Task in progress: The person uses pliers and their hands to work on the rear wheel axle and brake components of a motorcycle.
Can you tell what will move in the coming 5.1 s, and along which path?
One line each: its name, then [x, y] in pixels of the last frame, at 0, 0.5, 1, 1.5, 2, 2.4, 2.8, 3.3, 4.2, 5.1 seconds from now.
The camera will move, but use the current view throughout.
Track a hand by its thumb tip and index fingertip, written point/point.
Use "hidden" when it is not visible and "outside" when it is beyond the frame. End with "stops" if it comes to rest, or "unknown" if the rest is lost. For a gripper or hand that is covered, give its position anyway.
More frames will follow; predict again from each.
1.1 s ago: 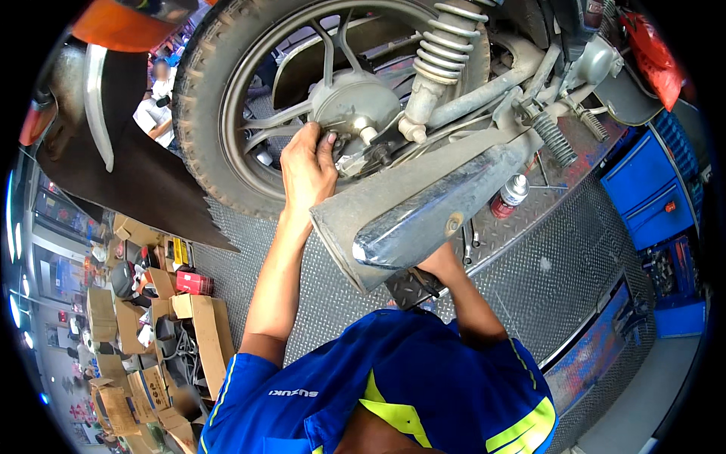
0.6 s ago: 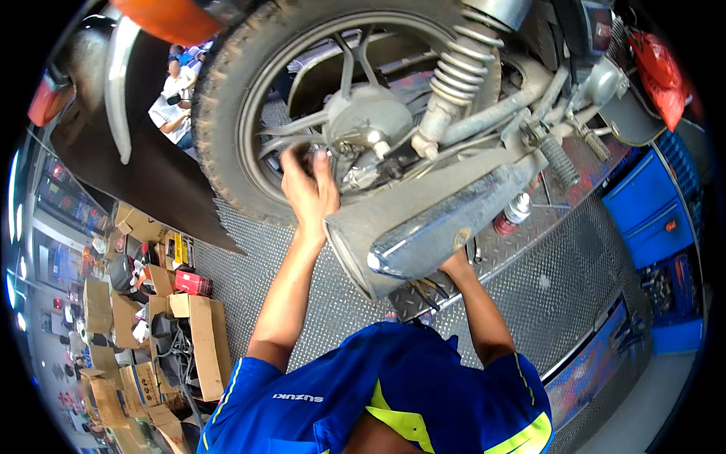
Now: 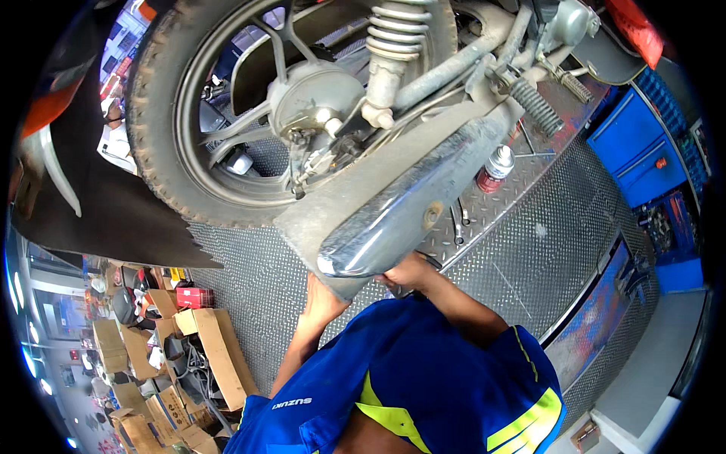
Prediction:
small silver wrench: hidden [277, 211] [289, 188] [286, 185] [293, 177] [274, 175] [274, 177] [277, 187] [282, 189] hidden
left hand: [358, 280]/[352, 262] [277, 214]/[277, 215] [284, 144]/[284, 164] [287, 139]/[284, 155] [289, 140]/[286, 142] [281, 135]/[278, 143] [276, 141]/[271, 146] [273, 148]/[266, 161] [282, 151]/[275, 152] [307, 144]/[293, 138]
right hand: [364, 264]/[362, 263] [403, 272]/[409, 250] [408, 260]/[410, 256] [362, 222]/[355, 222] [352, 208]/[342, 208] [318, 213]/[309, 212] [315, 213]/[304, 212] [337, 210]/[323, 210] [346, 200]/[328, 199] [370, 185]/[337, 185]

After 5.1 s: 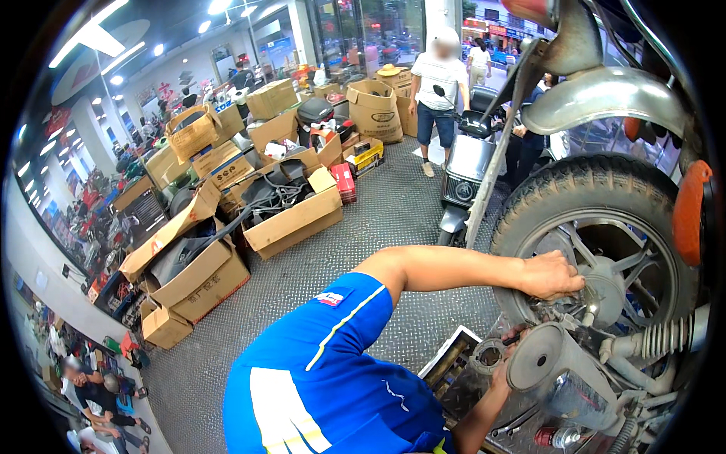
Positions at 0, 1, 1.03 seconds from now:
right hand: [539, 353]/[531, 325] [533, 337]/[535, 325] [533, 338]/[534, 327]

